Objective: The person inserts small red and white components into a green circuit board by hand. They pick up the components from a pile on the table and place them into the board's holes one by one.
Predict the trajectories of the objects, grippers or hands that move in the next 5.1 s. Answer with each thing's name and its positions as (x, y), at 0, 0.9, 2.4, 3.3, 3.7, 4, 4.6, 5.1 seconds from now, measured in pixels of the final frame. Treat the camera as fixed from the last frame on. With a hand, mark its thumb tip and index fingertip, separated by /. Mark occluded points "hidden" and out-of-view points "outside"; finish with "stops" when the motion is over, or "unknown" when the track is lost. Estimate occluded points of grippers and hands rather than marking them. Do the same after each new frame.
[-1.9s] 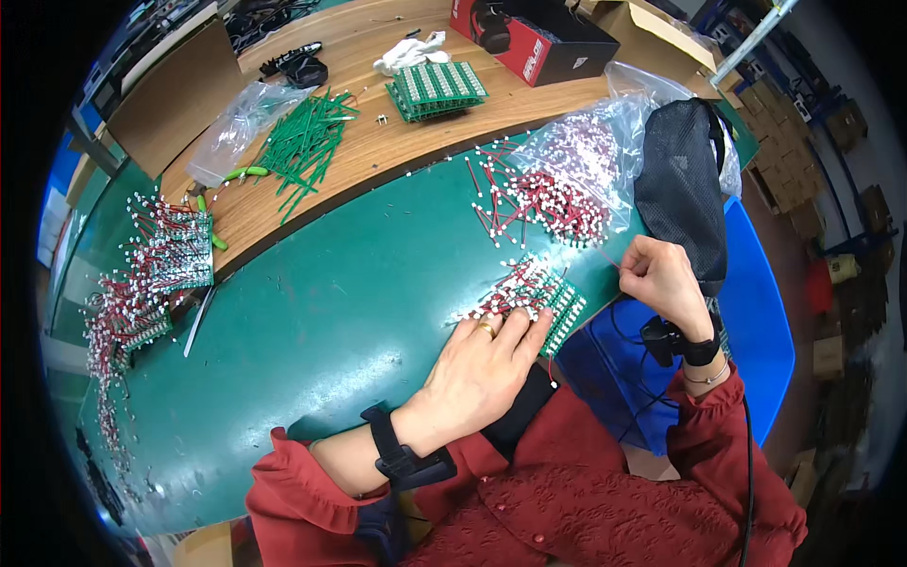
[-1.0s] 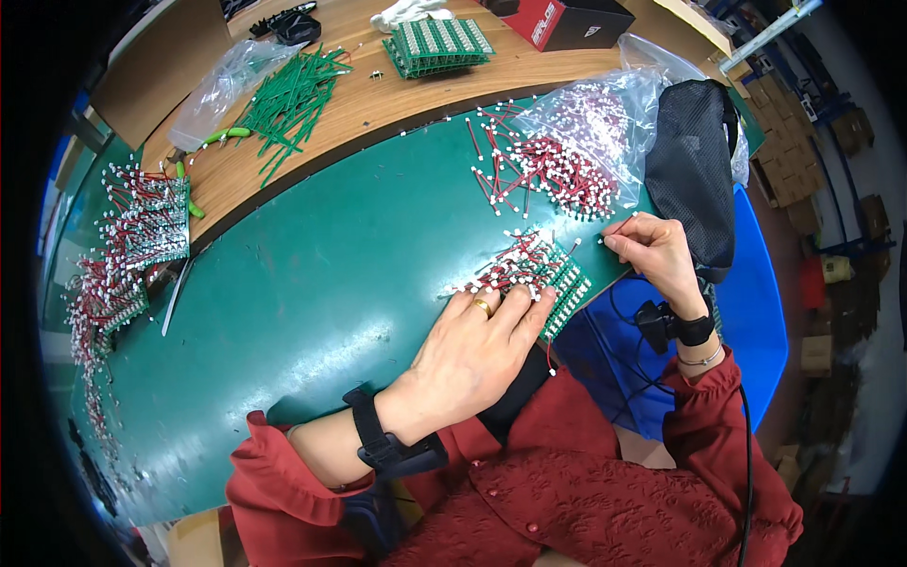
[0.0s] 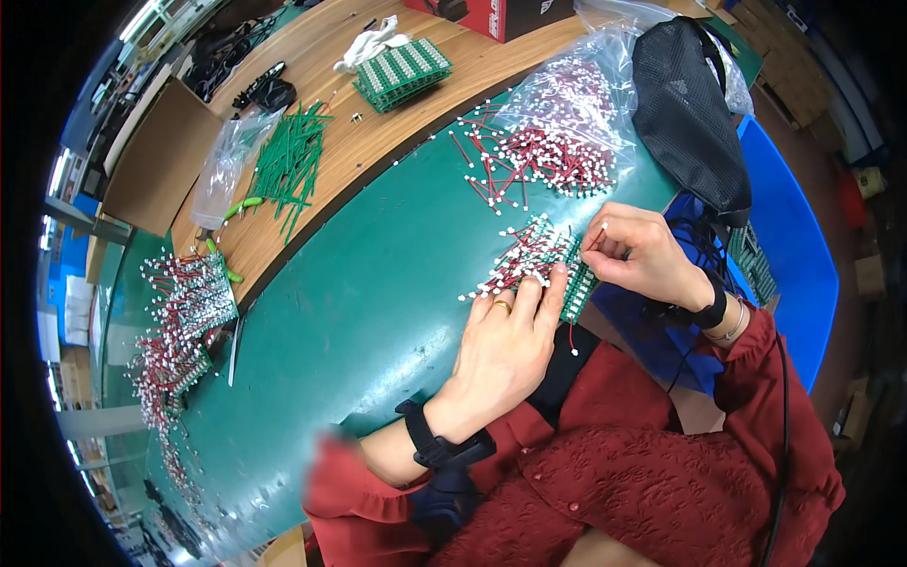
red wire with white connectors: hidden hidden hidden (625, 203) (610, 236) (603, 240) (591, 244) hidden
right hand: (588, 257)/(592, 251) (587, 277)/(591, 267) (644, 219)/(636, 209) (617, 214)/(618, 213) (598, 251)/(600, 246) (592, 251)/(596, 246) (587, 256)/(592, 248) (590, 263)/(593, 254)

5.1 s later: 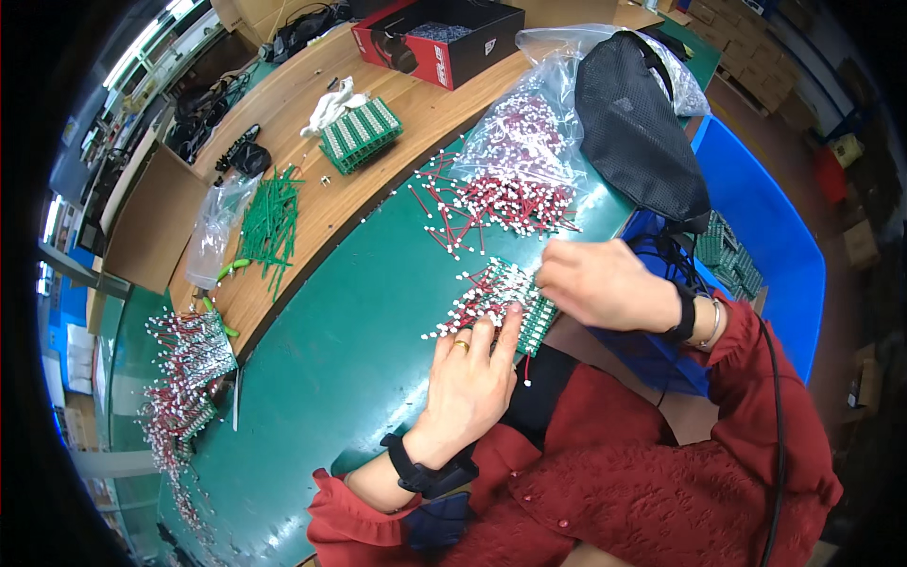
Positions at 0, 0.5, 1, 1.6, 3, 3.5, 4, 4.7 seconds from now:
right hand: (551, 293)/(553, 284) (589, 231)/(592, 227) (597, 241)/(601, 236) (610, 228)/(602, 217) (552, 281)/(555, 276) (553, 282)/(553, 275) (552, 284)/(553, 278) (550, 295)/(549, 286)

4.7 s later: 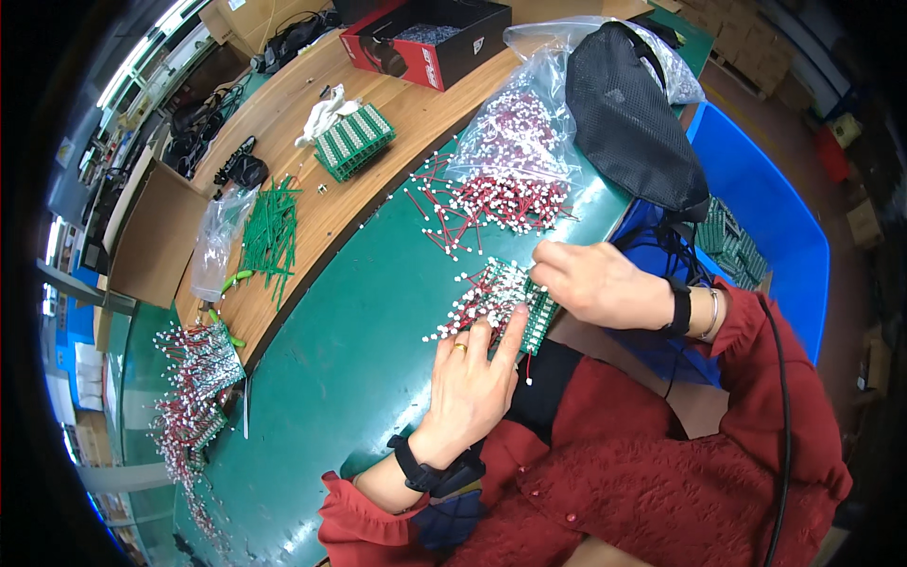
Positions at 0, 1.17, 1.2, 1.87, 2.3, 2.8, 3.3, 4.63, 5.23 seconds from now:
green circuit board with wires: (517, 302) (522, 292) (524, 292) (513, 281) (510, 279) (506, 281) (505, 281) (512, 278) (512, 276)
red wire with white connectors: hidden hidden hidden (584, 224) (573, 252) (561, 276) (551, 287) hidden hidden
left hand: (503, 368)/(521, 308) (517, 381)/(530, 334) (518, 381)/(531, 334) (520, 372)/(530, 324) stops
right hand: (550, 292)/(549, 283) (601, 219)/(566, 184) (606, 220)/(571, 182) (583, 236)/(582, 231) (571, 273)/(567, 265) (561, 292)/(555, 288) (555, 297)/(551, 290) (583, 225)/(583, 220) (575, 240)/(558, 221)

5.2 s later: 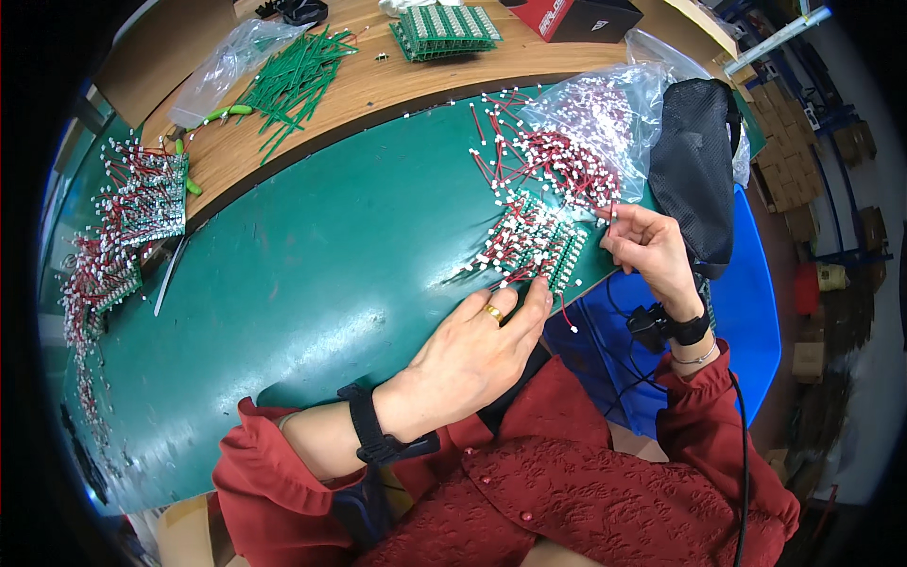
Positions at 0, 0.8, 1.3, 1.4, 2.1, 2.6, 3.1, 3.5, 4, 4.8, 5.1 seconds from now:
red wire with white connectors: (609, 223) (618, 234) (608, 260) (603, 261) (593, 281) (590, 272) (584, 272) (573, 278) hidden hidden hidden
left hand: (508, 344)/(541, 297) (510, 344)/(542, 299) (512, 344)/(547, 301) (515, 345)/(558, 301) (517, 335)/(553, 281) (515, 344)/(547, 286) (516, 341)/(550, 289) (514, 343)/(547, 304) stops
right hand: (606, 240)/(596, 214) (606, 243)/(604, 238) (590, 267)/(593, 259) (583, 271)/(587, 264) (576, 286)/(579, 279) (575, 282)/(577, 273) (573, 286)/(573, 276) (572, 289)/(568, 276) (586, 280)/(582, 268) (624, 234)/(620, 222) (628, 231)/(621, 222)

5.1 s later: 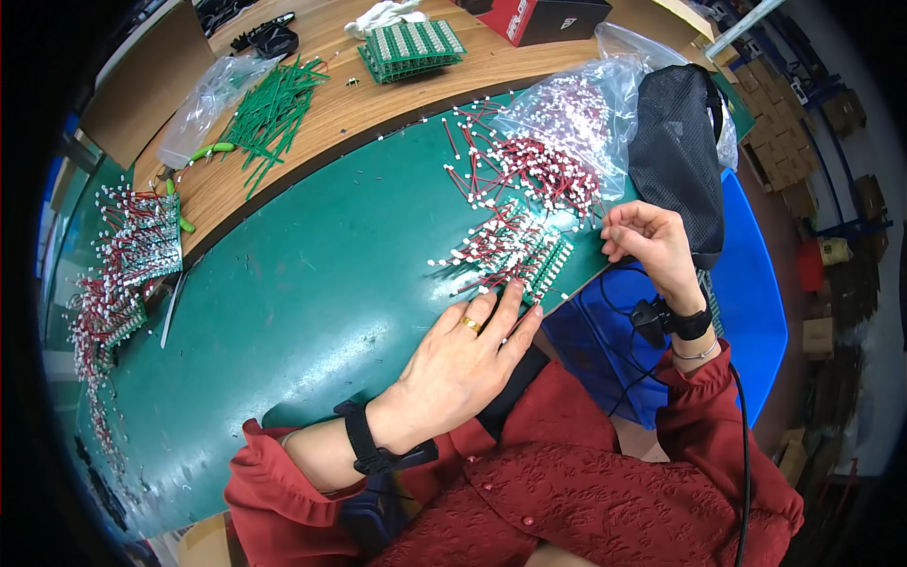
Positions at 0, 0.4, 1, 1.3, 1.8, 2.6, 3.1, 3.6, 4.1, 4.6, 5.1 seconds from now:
red wire with white connectors: (602, 223) (616, 224) (607, 237) (595, 264) (586, 268) (572, 278) hidden hidden hidden hidden hidden
red wire with white connectors: hidden hidden hidden hidden hidden hidden hidden hidden (617, 204) (612, 220) (614, 225)
right hand: (613, 229)/(605, 220) (609, 232)/(600, 231) (598, 246)/(599, 243) (579, 274)/(580, 266) (571, 279)/(570, 271) (572, 284)/(565, 271) (554, 304)/(554, 287) (618, 221)/(617, 209) (618, 217)/(615, 214) (614, 224)/(606, 221) (603, 231)/(597, 232)

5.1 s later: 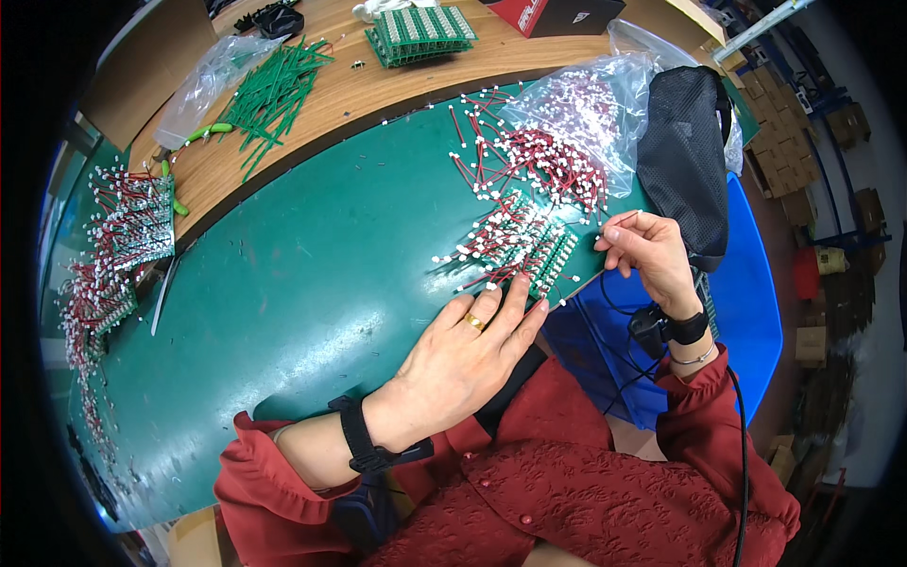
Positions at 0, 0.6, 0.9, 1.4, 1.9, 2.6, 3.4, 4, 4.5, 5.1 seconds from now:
red wire with white connectors: (619, 223) (612, 234) (610, 238) (576, 275) (584, 259) (578, 253) hidden hidden hidden hidden
left hand: (504, 349)/(534, 302) (502, 348)/(540, 303) (503, 347)/(544, 303) (501, 344)/(560, 288) (501, 346)/(544, 273) (509, 337)/(546, 276) (502, 348)/(537, 289) stops
right hand: (607, 229)/(601, 229) (605, 242)/(605, 236) (603, 243)/(606, 239) (558, 278)/(561, 273) (568, 268)/(574, 262) (572, 268)/(577, 262) (572, 292)/(572, 284) (606, 206)/(614, 191) (615, 244)/(610, 236) (607, 240)/(608, 240)

